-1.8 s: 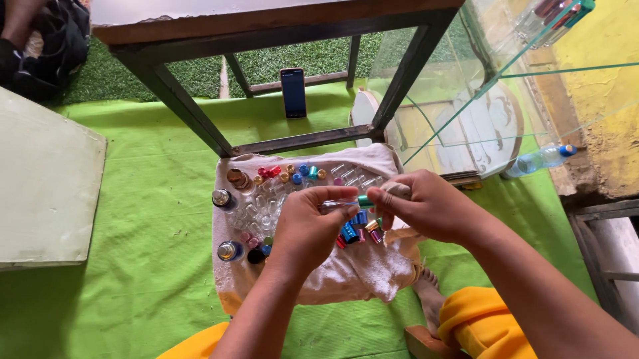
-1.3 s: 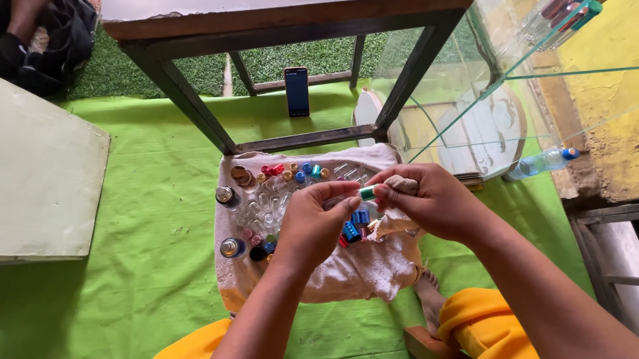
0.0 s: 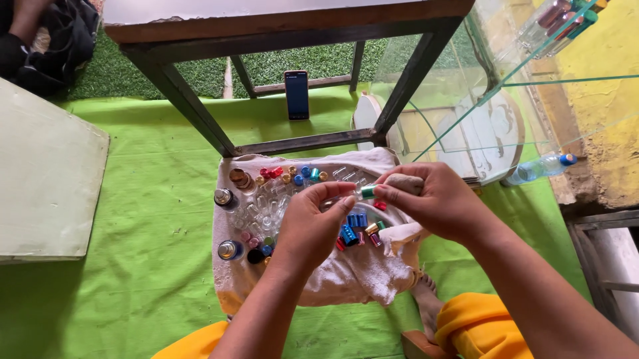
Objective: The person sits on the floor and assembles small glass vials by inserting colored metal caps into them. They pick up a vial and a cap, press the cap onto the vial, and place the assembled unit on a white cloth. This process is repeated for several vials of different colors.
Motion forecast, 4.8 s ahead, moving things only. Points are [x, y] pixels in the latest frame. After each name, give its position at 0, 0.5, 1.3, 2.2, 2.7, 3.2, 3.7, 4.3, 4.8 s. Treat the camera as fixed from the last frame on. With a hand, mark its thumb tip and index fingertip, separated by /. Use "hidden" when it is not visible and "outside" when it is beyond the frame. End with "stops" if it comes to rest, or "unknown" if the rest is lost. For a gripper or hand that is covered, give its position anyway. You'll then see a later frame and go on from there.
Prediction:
clear glass vial: [342, 196] [307, 187] [306, 192] hidden hidden hidden hidden hidden hidden
green metal cap: [368, 191] [366, 261] stops
green metal cap: [380, 225] [380, 225] [380, 225] [380, 225] [384, 224] [364, 206] [363, 206] [364, 206] [367, 209]
white wiping cloth: [401, 229] [416, 232] [428, 241] [398, 230] [408, 256] [401, 216] [386, 220] [392, 222] [394, 233]
left hand: [353, 199]/[355, 188] [292, 170]/[315, 175] [296, 155]/[308, 178] [362, 209]/[364, 198] [397, 229]/[393, 228] [359, 194]/[374, 210] [360, 193]/[368, 207] [360, 192]/[368, 201] [364, 201]/[369, 204]
right hand: [378, 193]/[373, 191] [371, 269]/[371, 254] [402, 221]/[416, 233] [392, 235]/[389, 222] [389, 239]/[388, 229] [377, 205]/[374, 201] [374, 199]/[376, 207] [376, 195]/[369, 197] [375, 213]/[376, 199]

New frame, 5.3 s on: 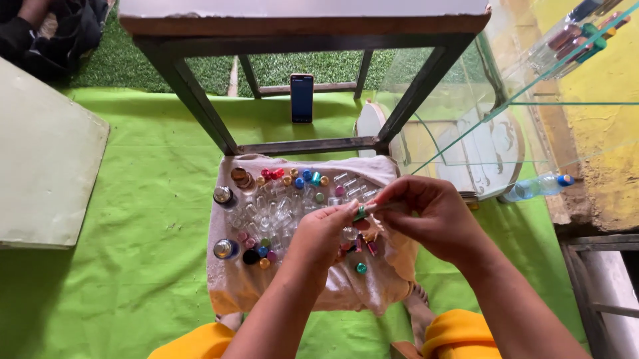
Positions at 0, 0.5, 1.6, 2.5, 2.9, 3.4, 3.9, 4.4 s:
green metal cap: [360, 212] [362, 211] [367, 212] [360, 203] [366, 204] [373, 190] [369, 198] [369, 197]
left hand: [358, 202]/[365, 210] [371, 220]/[369, 204] [363, 205]/[368, 230] [367, 211]/[368, 196] [362, 202]/[363, 195] [345, 182]/[348, 188] [379, 203]/[373, 185] [375, 212]/[368, 190]
right hand: [377, 220]/[374, 203] [378, 219]/[372, 216] [371, 210]/[364, 212] [374, 207]/[365, 206] [373, 205]/[368, 201] [389, 189]/[383, 185] [387, 202]/[380, 198] [380, 200]/[375, 196]

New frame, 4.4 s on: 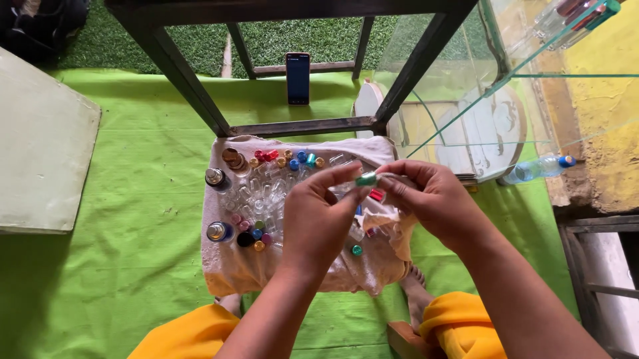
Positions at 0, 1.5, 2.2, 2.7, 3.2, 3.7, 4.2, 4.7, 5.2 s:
green metal cap: [365, 179] [366, 186] [363, 183] [366, 183] [362, 191] [365, 196] [366, 196] [366, 195] [348, 175]
white wiping cloth: [385, 214] [390, 221] [388, 223] [390, 223] [390, 224] [385, 219] [382, 223] [385, 220] [398, 219]
left hand: [370, 193]/[363, 171] [360, 179]/[368, 191] [379, 187]/[356, 161] [356, 175]/[359, 189] [353, 175]/[370, 200] [365, 191]/[370, 218] [372, 201]/[368, 221] [370, 200]/[373, 204] [360, 184]/[356, 183]
right hand: [375, 181]/[370, 177] [376, 193]/[369, 183] [374, 189]/[369, 180] [378, 188]/[373, 179] [373, 195]/[365, 185] [372, 201]/[365, 191] [373, 211]/[364, 203] [377, 200]/[371, 192] [396, 180]/[390, 173]

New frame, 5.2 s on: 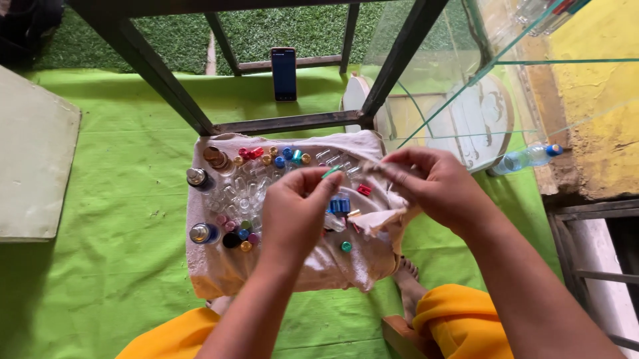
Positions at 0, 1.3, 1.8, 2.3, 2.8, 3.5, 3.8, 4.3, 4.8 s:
clear glass vial: hidden hidden [316, 207] [334, 213] [353, 190] [343, 199] [336, 192] [338, 188] [342, 186]
green metal cap: [332, 173] [339, 169] [334, 163] [351, 159] [390, 172] [371, 197] [368, 192] [369, 184] [373, 180]
white wiping cloth: [384, 215] [385, 226] [374, 220] [368, 222] [402, 215] [392, 224] stops
left hand: [344, 181]/[340, 180] [331, 165]/[342, 194] [320, 152]/[343, 174] [327, 159]/[350, 175] [346, 195]/[346, 182] [344, 201]/[353, 189] [341, 197]/[339, 174] [344, 188]/[340, 179] [339, 169]/[343, 189]
right hand: [381, 176]/[375, 169] [348, 186]/[336, 156] [377, 144]/[351, 170] [346, 169]/[342, 162] [394, 185]/[392, 166] [375, 209]/[378, 194] [374, 205]/[371, 191] [370, 197]/[372, 183] [365, 192]/[366, 175]

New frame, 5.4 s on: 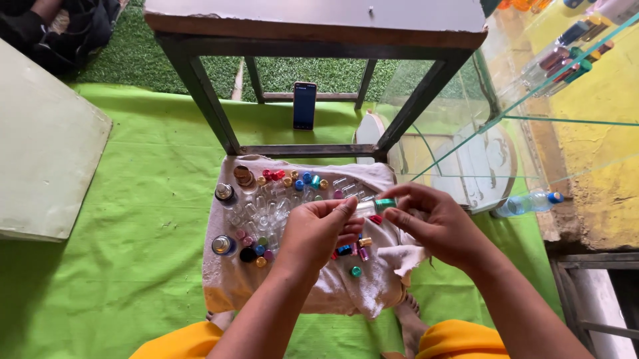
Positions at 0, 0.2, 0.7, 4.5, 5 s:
clear glass vial: [359, 208] [360, 211] [362, 214] hidden outside
green metal cap: [384, 202] [382, 207] [382, 211] hidden outside
white wiping cloth: [405, 254] [403, 250] [397, 256] hidden [472, 249]
left hand: [358, 199]/[357, 206] [361, 201]/[360, 208] [363, 206]/[359, 209] outside [406, 187]/[403, 193]
right hand: [383, 217]/[379, 201] [395, 195]/[384, 213] [382, 206]/[378, 220] unknown

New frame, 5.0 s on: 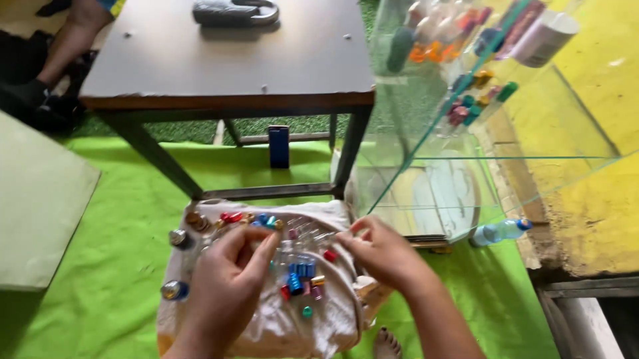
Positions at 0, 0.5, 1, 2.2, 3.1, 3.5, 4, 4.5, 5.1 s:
white wiping cloth: [371, 291] [339, 260] [327, 263] [308, 259] [279, 258] [302, 274] [298, 252] [305, 273] [293, 251]
red metal cap: [286, 292] [284, 286] [269, 260] [280, 240] [266, 251] [277, 232] [268, 244] [278, 240] [269, 245]
left hand: [281, 244]/[286, 248] [288, 292]/[283, 280] [278, 268]/[268, 256] [280, 241]/[284, 230] [262, 227]/[272, 277] [271, 234]/[270, 220] [261, 227]/[272, 269] [275, 232]/[286, 242] [264, 229]/[277, 262]
right hand: [336, 236]/[347, 236] [346, 255]/[340, 247] [312, 254]/[313, 256] [296, 245]/[290, 231] [269, 266]/[263, 251] [282, 239]/[281, 233] [271, 246]/[275, 240] [276, 230]/[285, 228] [275, 252]/[272, 234]

